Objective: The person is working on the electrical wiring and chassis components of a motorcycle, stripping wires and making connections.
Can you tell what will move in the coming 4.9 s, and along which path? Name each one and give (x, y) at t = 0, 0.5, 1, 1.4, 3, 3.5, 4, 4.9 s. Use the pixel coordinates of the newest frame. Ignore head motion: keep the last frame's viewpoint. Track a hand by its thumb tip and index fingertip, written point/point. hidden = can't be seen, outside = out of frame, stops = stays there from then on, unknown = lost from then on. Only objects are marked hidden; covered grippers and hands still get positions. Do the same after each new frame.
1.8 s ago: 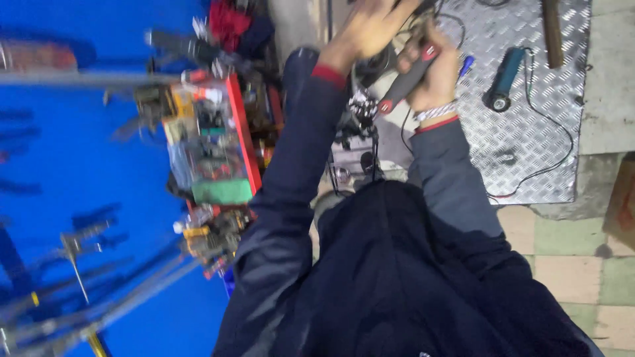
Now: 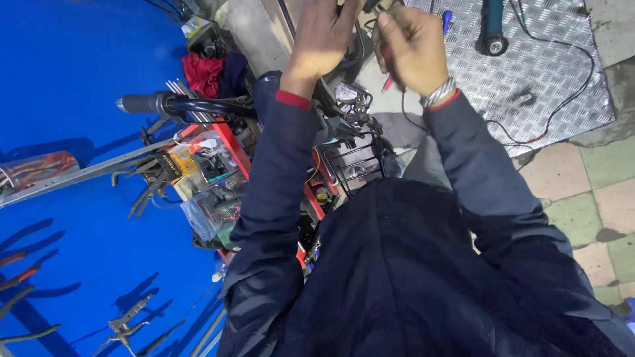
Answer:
red and grey folding hex key set: (389, 55) (410, 138) (406, 192) (406, 213) (394, 81) (393, 79) (403, 76) (409, 63)
small silver bolt: hidden (400, 81) (392, 149) (384, 181) hidden hidden hidden hidden
right hand: (380, 20)/(388, 49) (411, 82)/(404, 109) (405, 142)/(398, 169) (393, 182)/(386, 197) (389, 31)/(386, 40) (388, 27)/(385, 42) (383, 24)/(386, 42) (386, 13)/(404, 47)

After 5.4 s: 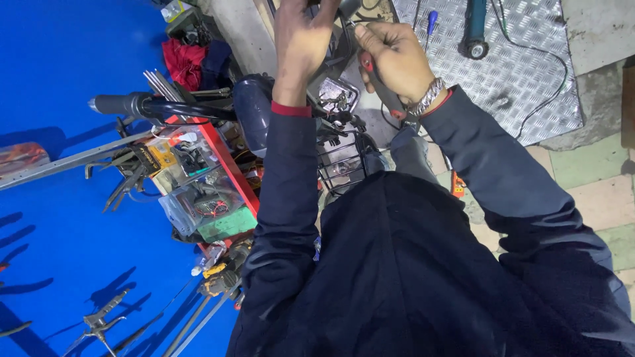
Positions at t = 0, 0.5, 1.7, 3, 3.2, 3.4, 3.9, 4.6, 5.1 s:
red and grey folding hex key set: (382, 87) (372, 66) hidden (429, 175) (433, 171) (436, 164) (435, 147) (427, 140) (420, 140)
small silver bolt: hidden hidden hidden hidden hidden hidden (418, 94) (406, 93) (403, 99)
left hand: outside outside outside (405, 176)/(403, 164) (408, 172)/(406, 162) (411, 166)/(408, 156) (411, 151)/(407, 139) (409, 158)/(412, 133) (398, 147)/(408, 131)
right hand: (356, 26)/(371, 59) (356, 24)/(371, 57) (357, 39)/(376, 58) (450, 120)/(440, 151) (454, 114)/(437, 135) (457, 106)/(428, 104) (452, 87)/(420, 87) (429, 80)/(408, 90) (414, 83)/(400, 102)

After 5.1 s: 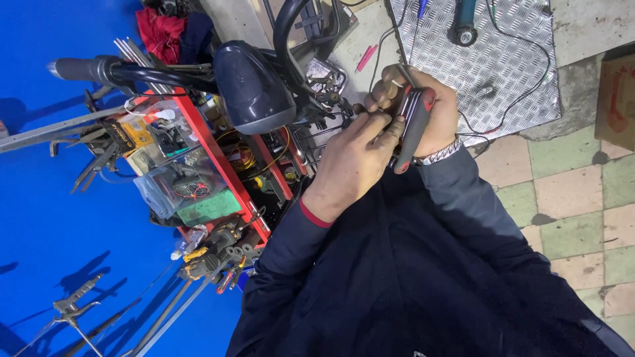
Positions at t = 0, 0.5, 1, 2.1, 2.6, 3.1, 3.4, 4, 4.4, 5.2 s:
red and grey folding hex key set: (413, 127) (408, 132) (418, 139) (393, 113) (380, 69) (379, 71) (382, 69) (389, 64) (390, 60) (280, 193)
left hand: (390, 134)/(401, 118) (379, 111)/(386, 99) (388, 98)/(392, 85) (374, 47)/(372, 44) unknown
right hand: (409, 68)/(394, 87) (399, 79)/(385, 89) (403, 90)/(391, 114) (386, 58)/(367, 71) (361, 9)/(365, 38) (358, 12)/(366, 40) (362, 9)/(360, 25) (363, 4)/(369, 38) outside/(368, 24) (261, 167)/(276, 171)

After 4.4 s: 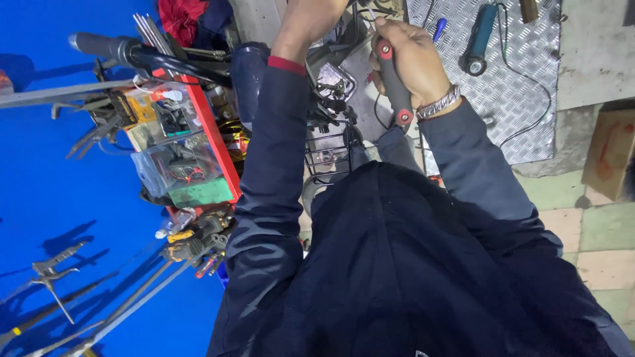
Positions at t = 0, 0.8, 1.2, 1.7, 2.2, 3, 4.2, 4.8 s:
red and grey folding hex key set: (394, 83) (271, 190) (206, 156) (183, 146) hidden hidden hidden hidden
left hand: outside (282, 197)/(270, 184) (203, 157)/(209, 155) (188, 147)/(184, 150) (170, 141)/(178, 145) (337, 143)/(335, 143) (416, 40)/(414, 38) outside
right hand: (380, 24)/(379, 47) (257, 161)/(270, 168) (254, 190)/(257, 185) (302, 172)/(300, 168) (312, 172)/(310, 171) (352, 132)/(352, 134) outside outside

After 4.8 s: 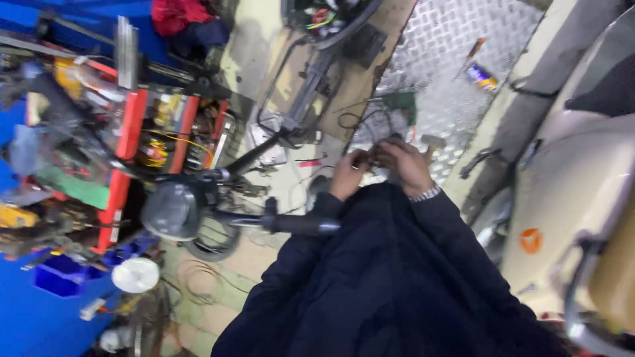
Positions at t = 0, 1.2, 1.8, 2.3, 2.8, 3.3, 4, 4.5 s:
left hand: (367, 158)/(369, 151) (312, 2)/outside outside/(338, 4) outside outside outside outside/(326, 0) outside
right hand: (380, 139)/(379, 136) outside outside outside outside outside outside outside

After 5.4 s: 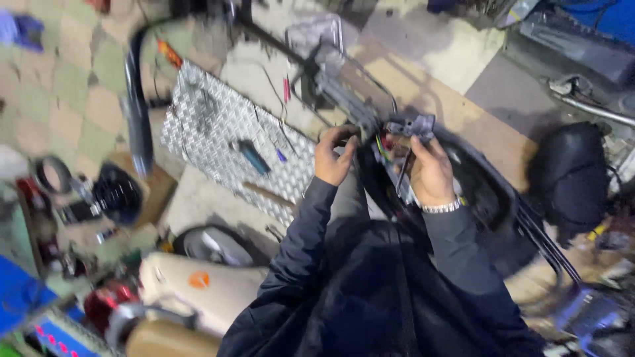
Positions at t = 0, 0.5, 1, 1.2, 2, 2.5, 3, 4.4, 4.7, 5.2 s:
black brake lever assembly: (410, 134) (387, 56) (409, 93) (427, 109) outside outside outside outside hidden hidden
right hand: (409, 138)/(410, 130) (382, 65)/(385, 59) (406, 103)/(408, 96) (426, 114)/(437, 105) outside outside outside outside outside outside

